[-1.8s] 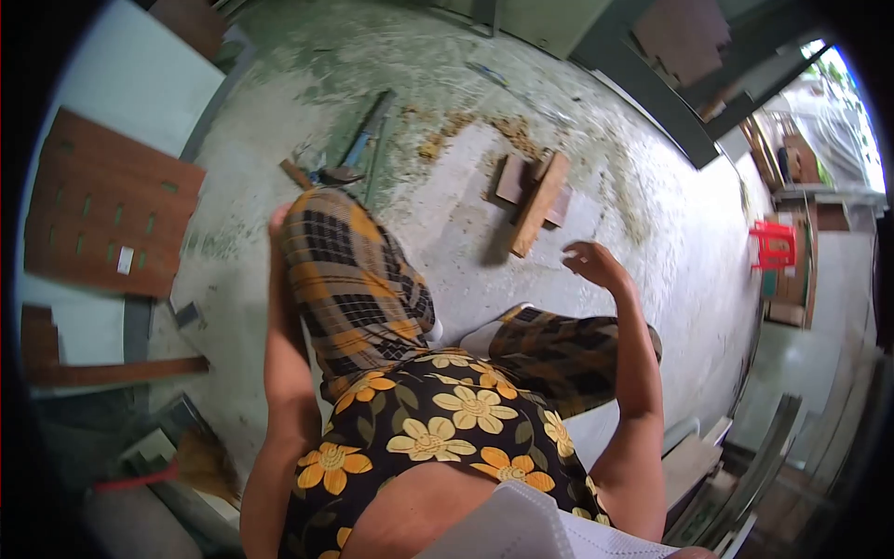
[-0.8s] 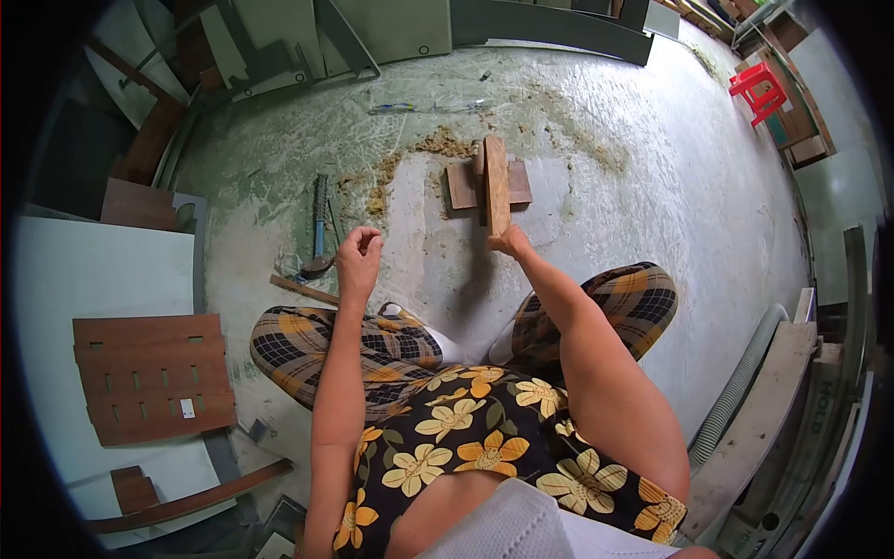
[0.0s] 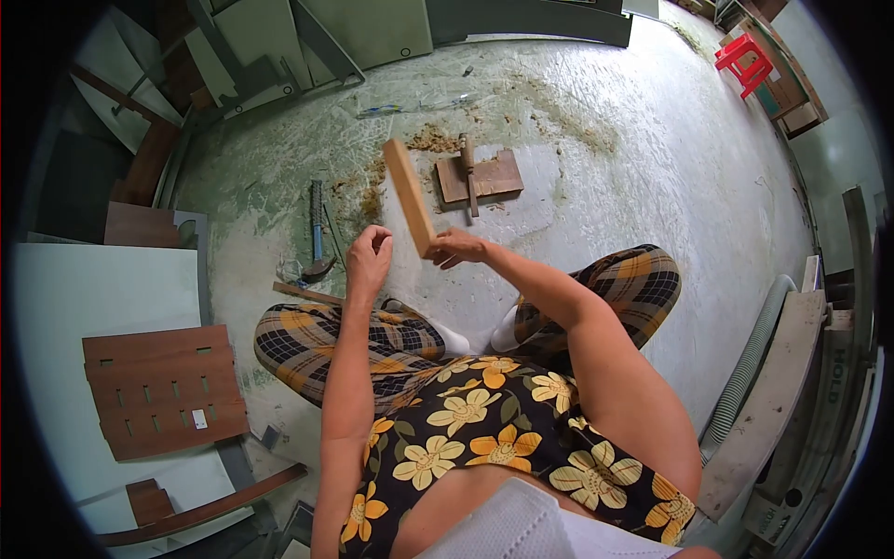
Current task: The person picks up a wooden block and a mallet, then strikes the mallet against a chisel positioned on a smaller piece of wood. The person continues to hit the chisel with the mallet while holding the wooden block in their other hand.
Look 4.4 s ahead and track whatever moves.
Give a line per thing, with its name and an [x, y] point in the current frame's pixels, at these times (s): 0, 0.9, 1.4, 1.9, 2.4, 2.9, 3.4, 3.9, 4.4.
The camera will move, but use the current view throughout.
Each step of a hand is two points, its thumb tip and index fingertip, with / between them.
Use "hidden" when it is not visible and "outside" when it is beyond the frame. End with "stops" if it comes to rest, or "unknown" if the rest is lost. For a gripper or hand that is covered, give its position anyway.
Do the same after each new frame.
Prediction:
long light wooden block: [411, 197] [378, 238] stops
wooden-handled chisel: [469, 170] [469, 165] [471, 169] [505, 126] [490, 169] [506, 192] [521, 186] [486, 193] [368, 232]
small notched brown board: [479, 177] [479, 177] [479, 177] [479, 177] [470, 205] [489, 230] [483, 242] stops
left hand: [388, 237]/[387, 236] [387, 243]/[383, 242] [388, 245]/[385, 244] [389, 247]/[385, 245] [390, 246]/[385, 244] [393, 258]/[387, 254] [396, 266]/[388, 262] [399, 264]/[389, 255] [372, 229]/[354, 219]
right hand: [426, 247]/[425, 254] [452, 191]/[468, 181] [469, 178]/[474, 178] [488, 127]/[490, 133] [478, 172]/[485, 171] [493, 195]/[496, 198] [509, 183]/[515, 177] [474, 197]/[478, 193] [377, 255]/[376, 221]

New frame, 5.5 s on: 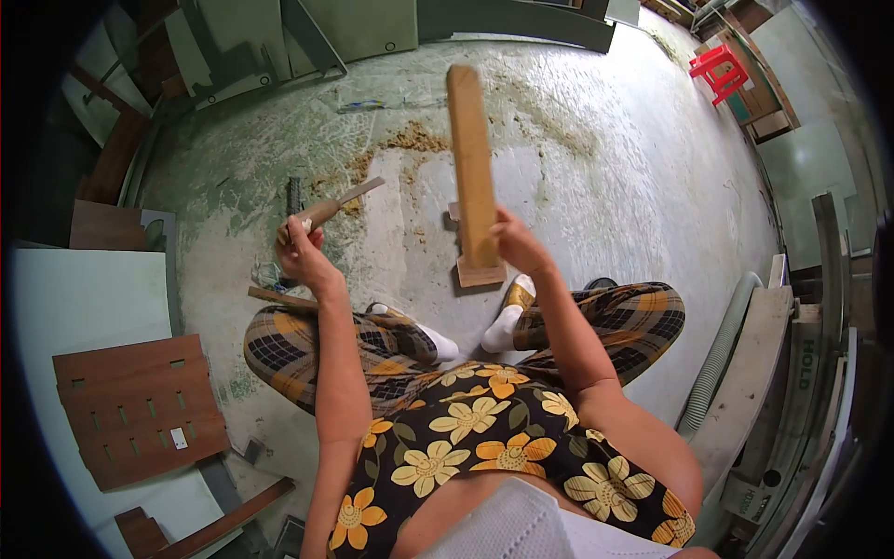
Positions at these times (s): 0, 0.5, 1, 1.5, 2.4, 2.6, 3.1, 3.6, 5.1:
long light wooden block: [474, 168] [525, 226] [514, 237] [496, 231] [500, 244] stops
wooden-handled chisel: [327, 210] [421, 234] [444, 251] [419, 234] [446, 211] [446, 214] [446, 214] [451, 215] [445, 206]
small notched brown board: [479, 266] [479, 266] [479, 266] [467, 245] [456, 249] stops
left hand: [290, 219]/[294, 222] [422, 227]/[407, 224] [452, 249]/[436, 240] [430, 233]/[415, 226] [451, 217]/[445, 194] [451, 218]/[446, 196] [451, 219]/[448, 197] [455, 225]/[451, 200] [455, 217]/[448, 199]
right hand: [484, 220]/[469, 206] [526, 226]/[519, 234] [505, 239]/[507, 246] [495, 239]/[495, 242] [494, 255]/[499, 256] [493, 258]/[499, 257] [493, 259]/[498, 257] [494, 261]/[499, 256] [494, 267]/[499, 260]

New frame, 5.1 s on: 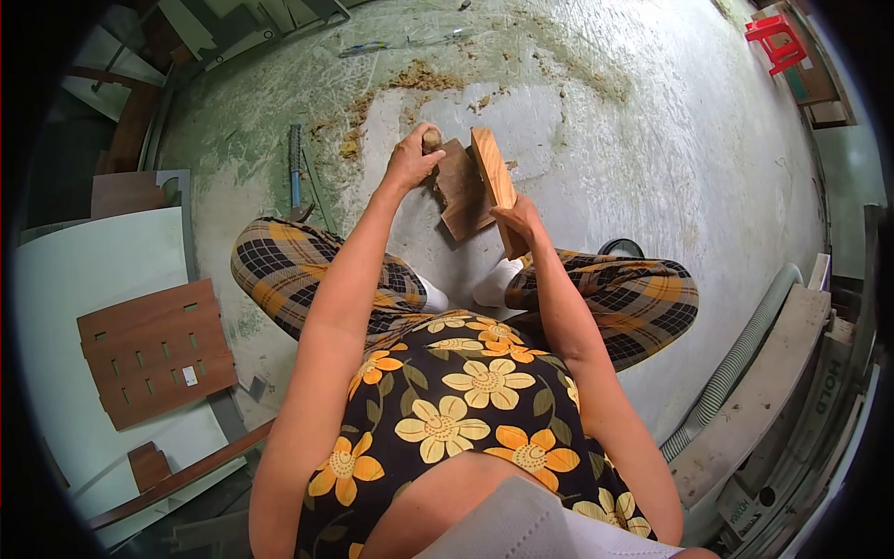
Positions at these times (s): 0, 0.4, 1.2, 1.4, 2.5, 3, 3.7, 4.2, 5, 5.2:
long light wooden block: [499, 190] [495, 192] [425, 149] [426, 145] [440, 137] [457, 147] [429, 138] [403, 142] [403, 142] [417, 139]
wooden-handled chisel: [432, 143] [422, 144] [415, 147] [415, 147] [416, 148] [419, 151] [414, 149] [407, 151] stops
left hand: [442, 154]/[436, 135] [433, 153]/[426, 133] [432, 157]/[425, 138] [432, 156]/[425, 137] [429, 156]/[419, 138] [431, 159]/[420, 140] [424, 156]/[413, 139] stops
right hand: [493, 210]/[502, 203] [492, 212]/[510, 201] [458, 210]/[472, 164] [458, 209]/[472, 165] [462, 201]/[478, 159] [474, 210]/[489, 172] [452, 202]/[464, 158] [441, 202]/[450, 158] [438, 200]/[449, 158] [441, 197]/[457, 158]

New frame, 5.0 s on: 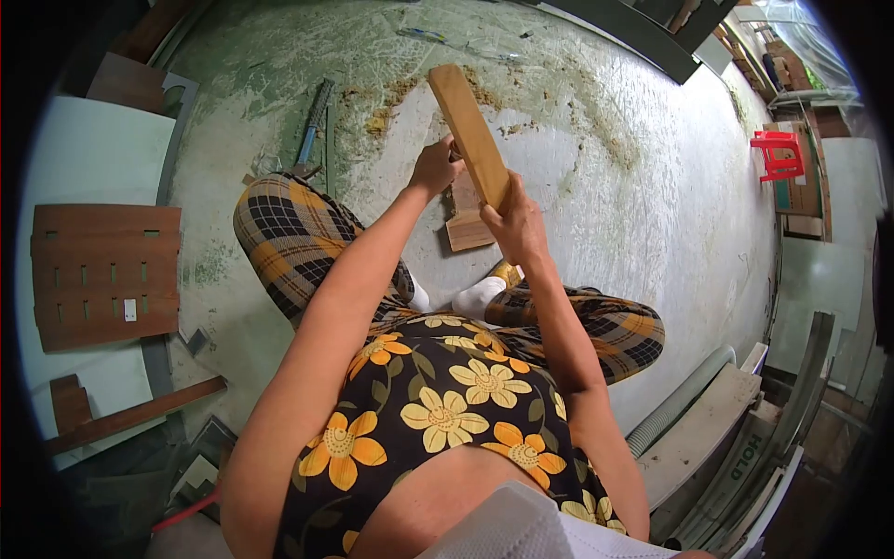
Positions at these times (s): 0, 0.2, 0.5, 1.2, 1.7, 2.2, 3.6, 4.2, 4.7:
long light wooden block: [474, 141] [495, 145] [535, 162] [523, 155] [465, 141] [476, 129] [469, 149] [479, 132] [501, 145]
right hand: [488, 206]/[507, 172] [500, 205]/[520, 176] [528, 216]/[546, 190] [521, 215]/[540, 184] [485, 199]/[505, 160] [493, 197]/[513, 159] [486, 211]/[506, 175] [485, 208]/[505, 170] [504, 208]/[527, 171]

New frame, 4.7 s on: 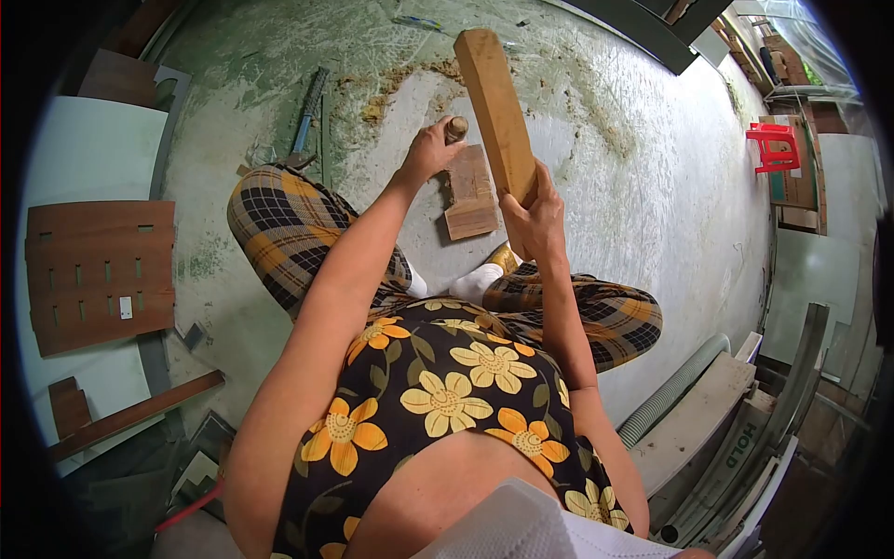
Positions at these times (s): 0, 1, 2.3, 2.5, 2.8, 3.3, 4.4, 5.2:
long light wooden block: [501, 131] [508, 146] [486, 131] [497, 126] [489, 119] [493, 120] [517, 151] [513, 128]
right hand: [505, 194]/[528, 158] [511, 204]/[533, 171] [496, 199]/[516, 161] [494, 203]/[515, 168] [496, 195]/[520, 154] [490, 195]/[513, 160] [515, 211]/[536, 180] [510, 209]/[537, 165]

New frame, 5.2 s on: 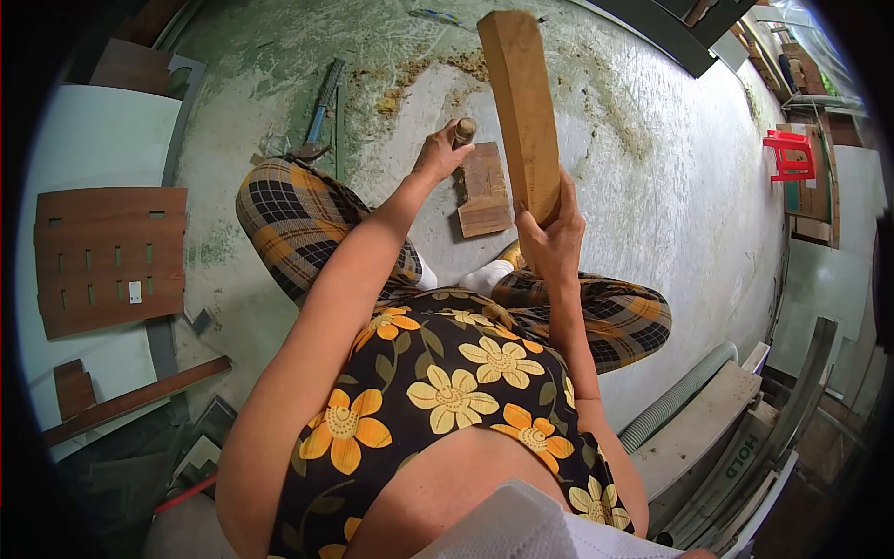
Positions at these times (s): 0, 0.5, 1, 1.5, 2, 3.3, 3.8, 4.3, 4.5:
long light wooden block: [527, 126] [512, 133] [525, 148] [525, 150] [525, 142] [538, 199] [541, 199] stops
wooden-handled chisel: [462, 134] [466, 140] [470, 138] [469, 138] [463, 130] [469, 138] [469, 140] [478, 144] [491, 151]
left hand: [472, 145]/[463, 123] [472, 153]/[465, 129] [479, 151]/[469, 126] [479, 150]/[469, 126] [473, 143]/[461, 120] [482, 150]/[471, 129] [482, 151]/[471, 129] [493, 158]/[482, 136] [506, 166]/[494, 145]
right hand: [521, 208]/[551, 164] [517, 207]/[540, 167] [527, 220]/[551, 180] [528, 221]/[550, 180] [528, 214]/[552, 173] [529, 220]/[539, 211] stops

